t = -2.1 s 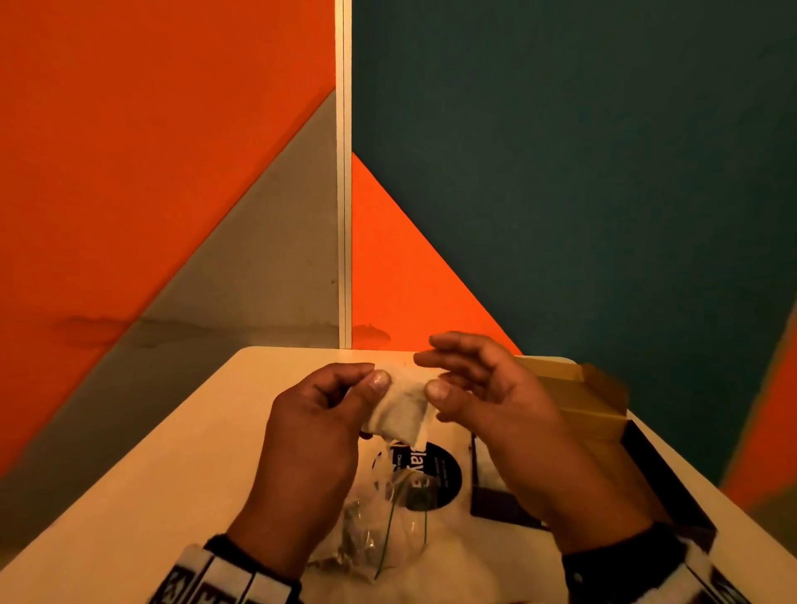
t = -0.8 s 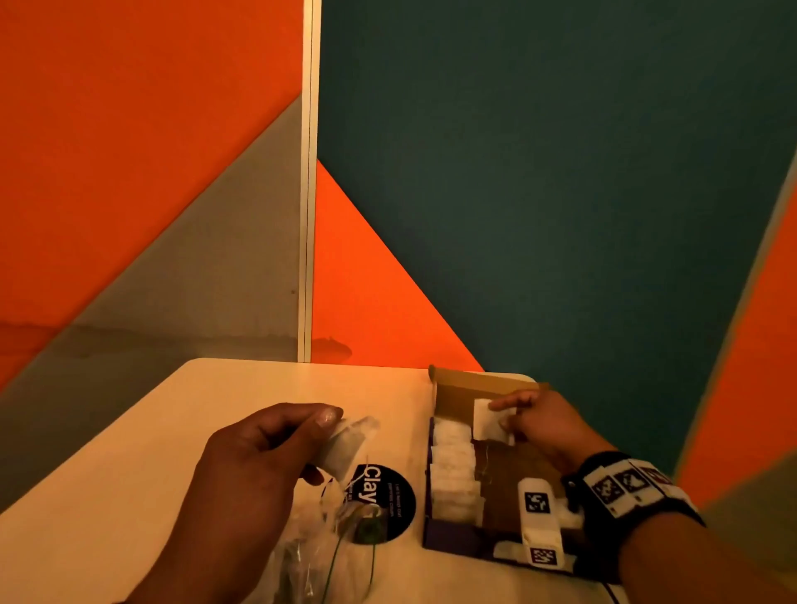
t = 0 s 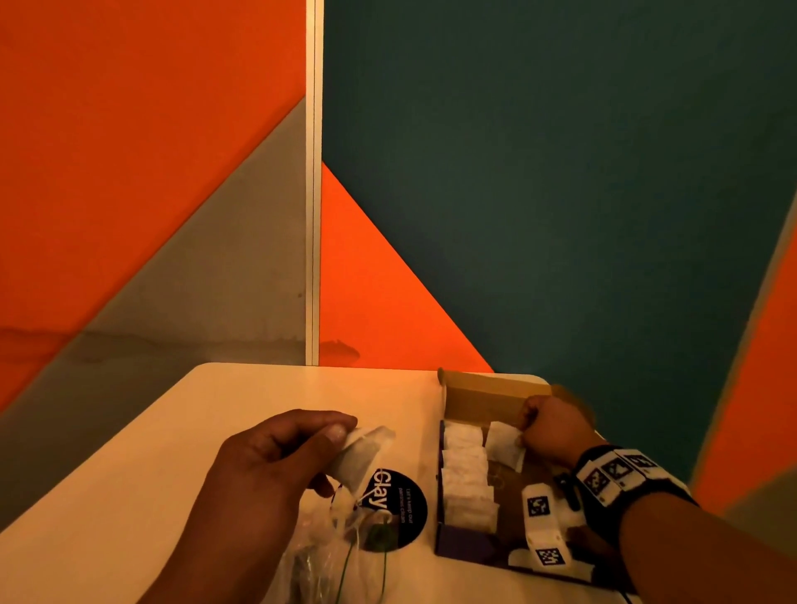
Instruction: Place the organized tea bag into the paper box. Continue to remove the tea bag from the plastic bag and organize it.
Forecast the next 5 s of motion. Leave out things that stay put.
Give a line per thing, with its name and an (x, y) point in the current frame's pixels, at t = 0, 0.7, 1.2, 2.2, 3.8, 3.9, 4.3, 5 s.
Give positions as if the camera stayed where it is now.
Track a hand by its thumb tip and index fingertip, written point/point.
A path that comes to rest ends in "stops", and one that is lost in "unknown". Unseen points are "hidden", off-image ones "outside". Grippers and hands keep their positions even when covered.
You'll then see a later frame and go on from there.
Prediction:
clear plastic zip bag: (336, 558) (336, 558) (336, 558) (336, 558) hidden hidden hidden (323, 587)
white tea bag: (359, 457) (369, 465) (375, 478) (325, 503) (505, 428) (505, 431) (505, 444) (504, 444)
left hand: (339, 435)/(357, 430) (360, 450)/(365, 405) (374, 472)/(389, 430) (332, 478)/(333, 487) unknown
right hand: (524, 434)/(520, 429) (453, 408)/(442, 392) (384, 443)/(379, 446) (441, 458)/(432, 458) (519, 443)/(508, 427) unknown

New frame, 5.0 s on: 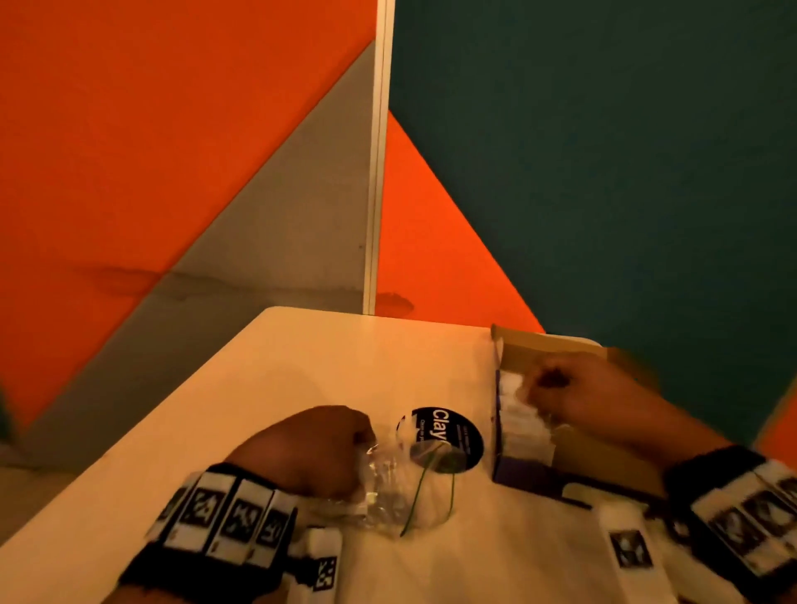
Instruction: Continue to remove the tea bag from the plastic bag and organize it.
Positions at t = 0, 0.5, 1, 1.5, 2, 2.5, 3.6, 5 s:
clear plastic zip bag: (401, 488) (372, 494) (369, 495) (361, 500) (357, 505) (365, 499) (437, 464) (437, 464)
white tea bag: hidden hidden hidden hidden hidden (447, 488) (412, 400) (425, 427)
white tea bag: hidden hidden hidden hidden hidden (456, 473) (470, 399) (450, 418)
left hand: (354, 490)/(372, 445) (354, 483)/(369, 438) (355, 485)/(366, 441) (354, 486)/(368, 438) (357, 486)/(369, 440) (356, 487)/(367, 441) (416, 382)/(414, 395) (412, 409)/(437, 406)
right hand: (522, 400)/(522, 409) (420, 513)/(397, 502) (439, 509)/(418, 484) (417, 498)/(401, 489) (416, 511)/(395, 511) (447, 490)/(443, 446) (469, 384)/(465, 374) (468, 385)/(478, 362)

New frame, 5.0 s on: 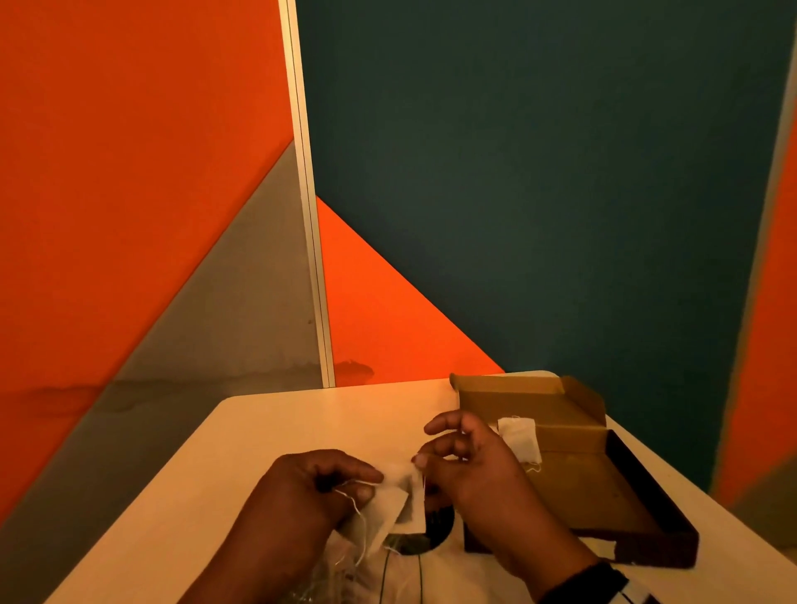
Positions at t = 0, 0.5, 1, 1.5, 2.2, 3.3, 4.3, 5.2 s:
white tea bag: (377, 514) (352, 486) (381, 523) (378, 519) (374, 513) (373, 469) (390, 509) (393, 490)
white tea bag: (405, 496) (386, 463) (376, 467) hidden hidden (395, 445) (420, 503) (422, 492)
left hand: (365, 495)/(385, 489) (336, 468)/(356, 460) (361, 502)/(385, 492) (306, 510)/(327, 503) (352, 487)/(378, 491) (360, 459)/(363, 445) (375, 472)/(384, 466) (367, 457)/(384, 461)
right hand: (418, 456)/(424, 430) (403, 444)/(394, 438) (391, 483)/(381, 493) (400, 524)/(408, 515) (397, 475)/(378, 469) (386, 502)/(378, 516) (399, 461)/(389, 469) (407, 456)/(396, 463)

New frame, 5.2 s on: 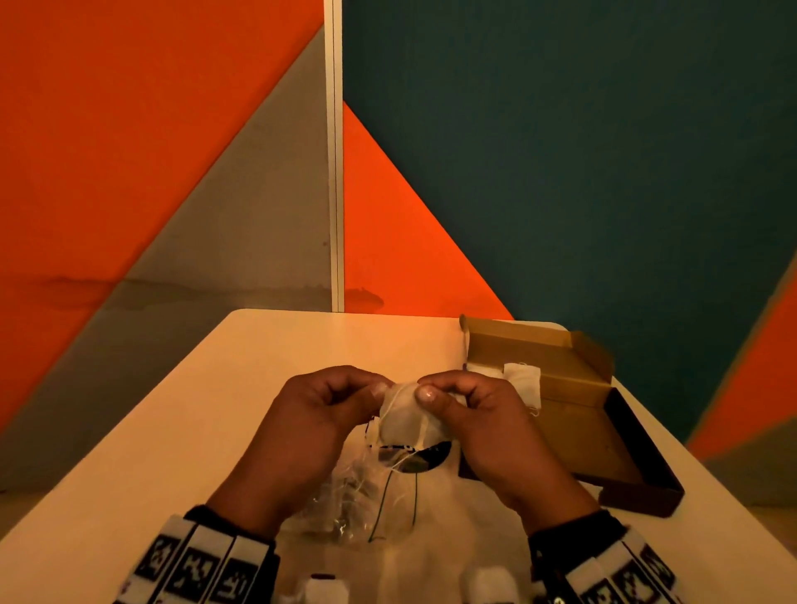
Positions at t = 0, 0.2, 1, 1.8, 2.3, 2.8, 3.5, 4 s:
white tea bag: (403, 417) (402, 415) (393, 435) (366, 442) (384, 467) (394, 397) (410, 406) (399, 396)
white tea bag: (432, 423) (431, 425) (440, 432) (436, 457) (450, 439) (429, 445) (437, 384) hidden
left hand: (381, 384)/(398, 390) (384, 380)/(395, 387) (382, 400)/(384, 414) (368, 404)/(374, 408) (370, 460)/(379, 447) (390, 397)/(383, 383) (401, 400)/(395, 391) (385, 393)/(371, 365)
right hand: (419, 388)/(409, 393) (419, 384)/(407, 387) (416, 397)/(410, 402) (415, 421)/(406, 430) (433, 405)/(427, 414) (415, 411)/(402, 419) (406, 404)/(415, 360) (421, 387)/(408, 369)

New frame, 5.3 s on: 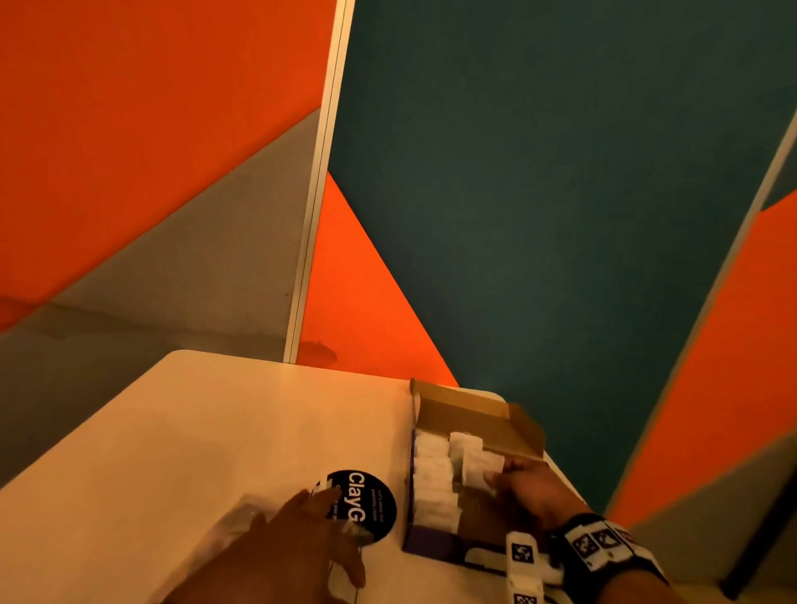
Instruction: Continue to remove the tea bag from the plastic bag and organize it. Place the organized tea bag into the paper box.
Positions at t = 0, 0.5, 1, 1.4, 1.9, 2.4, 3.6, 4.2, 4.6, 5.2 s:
clear plastic zip bag: (293, 548) (273, 543) (256, 538) (243, 535) (238, 528) (225, 533) (240, 541) (245, 527) (312, 593) (322, 560)
white tea bag: hidden hidden hidden hidden hidden hidden hidden hidden (345, 543) (338, 508)
white tea bag: hidden hidden hidden hidden hidden hidden hidden hidden (373, 544) (376, 490)

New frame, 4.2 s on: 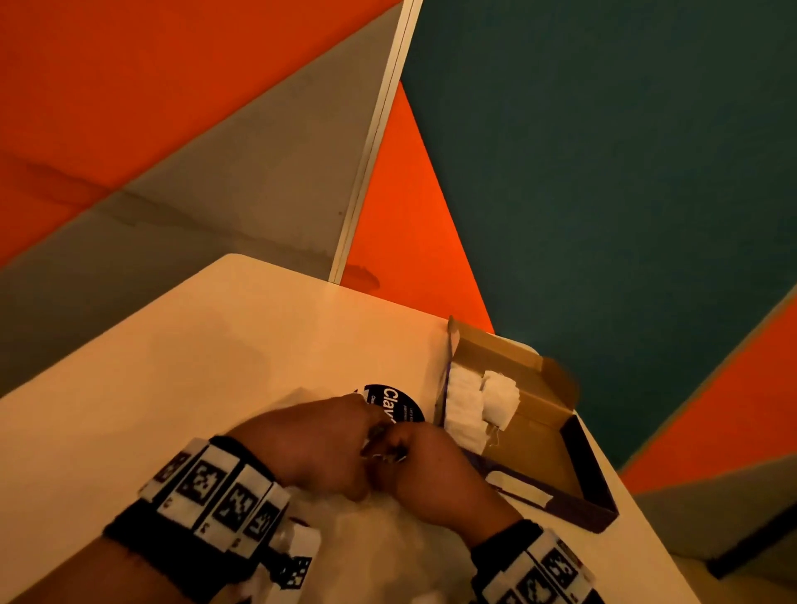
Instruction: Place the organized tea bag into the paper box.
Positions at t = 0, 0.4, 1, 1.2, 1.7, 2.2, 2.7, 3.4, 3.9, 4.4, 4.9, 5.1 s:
clear plastic zip bag: (299, 405) (348, 471) (357, 447) stops
white tea bag: hidden (384, 437) (384, 405) (388, 385) (367, 351) (423, 384) (413, 379) (385, 372) (366, 330) (413, 358) (415, 388) (414, 404)
white tea bag: hidden (409, 444) (416, 400) (420, 402) (424, 405) (444, 365) (436, 392) (410, 377) (399, 332) (446, 370) (449, 369) (439, 401)
left hand: (366, 490)/(389, 445) (400, 463)/(402, 433) (410, 423)/(400, 409) (412, 420)/(384, 409) (376, 339)/(384, 350) (434, 406)/(423, 373) (420, 382)/(411, 363) (393, 368)/(382, 362) (369, 324)/(367, 319) (416, 355)/(415, 348) (419, 375)/(426, 379) (421, 392)/(430, 387)
right hand: (368, 463)/(356, 460) (394, 425)/(394, 423) (427, 407)/(429, 361) (428, 397)/(435, 360) (434, 407)/(434, 368) (438, 388)/(452, 342) (423, 379)/(425, 358) (447, 385)/(450, 378) (468, 376)/(467, 369) (453, 354)/(435, 335) (460, 353)/(442, 345) (432, 383)/(417, 374)

